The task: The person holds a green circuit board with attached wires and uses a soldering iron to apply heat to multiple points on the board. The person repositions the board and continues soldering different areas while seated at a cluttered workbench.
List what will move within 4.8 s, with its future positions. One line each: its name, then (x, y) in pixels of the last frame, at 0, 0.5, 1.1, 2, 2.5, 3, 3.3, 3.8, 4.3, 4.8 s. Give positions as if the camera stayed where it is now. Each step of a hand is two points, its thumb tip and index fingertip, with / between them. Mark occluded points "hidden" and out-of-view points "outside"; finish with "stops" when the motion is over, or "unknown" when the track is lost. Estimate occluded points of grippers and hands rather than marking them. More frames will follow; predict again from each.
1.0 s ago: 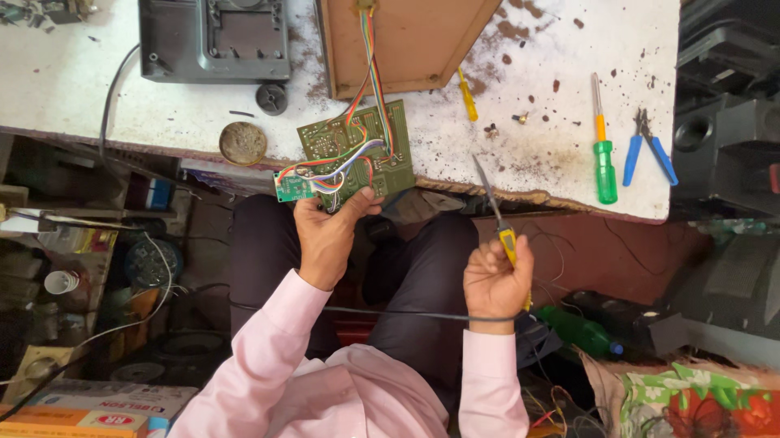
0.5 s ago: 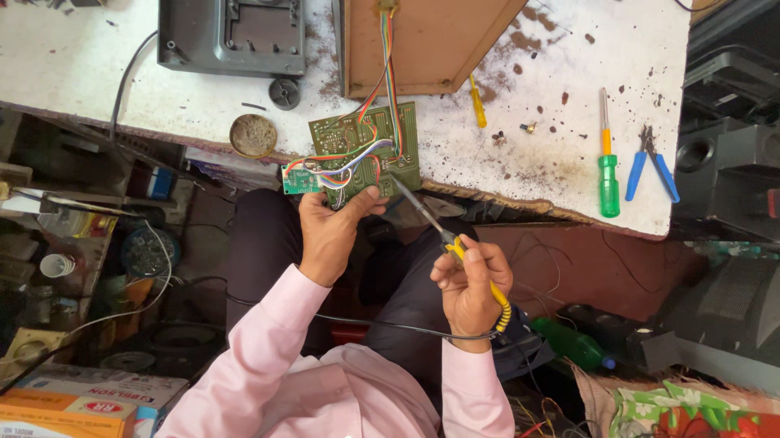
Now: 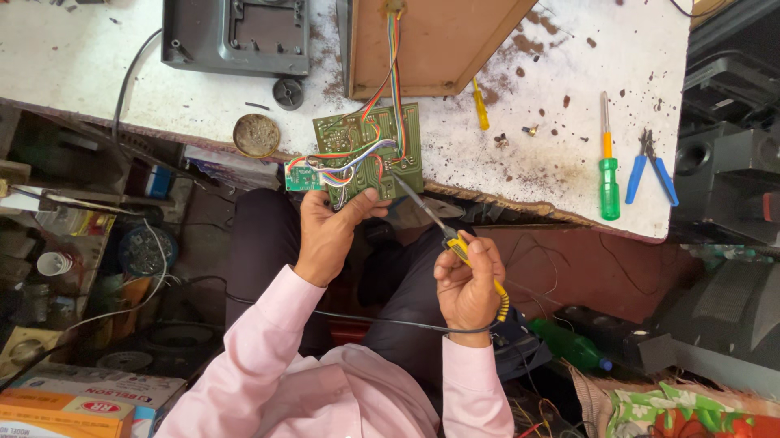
yellow-handled soldering iron: (455, 243) (461, 239) (463, 234) (472, 235) (456, 242) (455, 242) (452, 242) (447, 250) (498, 251) (438, 256)
left hand: (370, 192)/(373, 181) (361, 185)/(368, 176) stops
right hand: (479, 245)/(465, 239) (484, 237)/(467, 234) (480, 229)/(468, 237) (490, 226)/(477, 234) (480, 244)/(464, 237) (478, 243)/(463, 238) (476, 241)/(460, 236) (466, 260)/(458, 251) (519, 255)/(504, 250) (447, 268)/(450, 252)

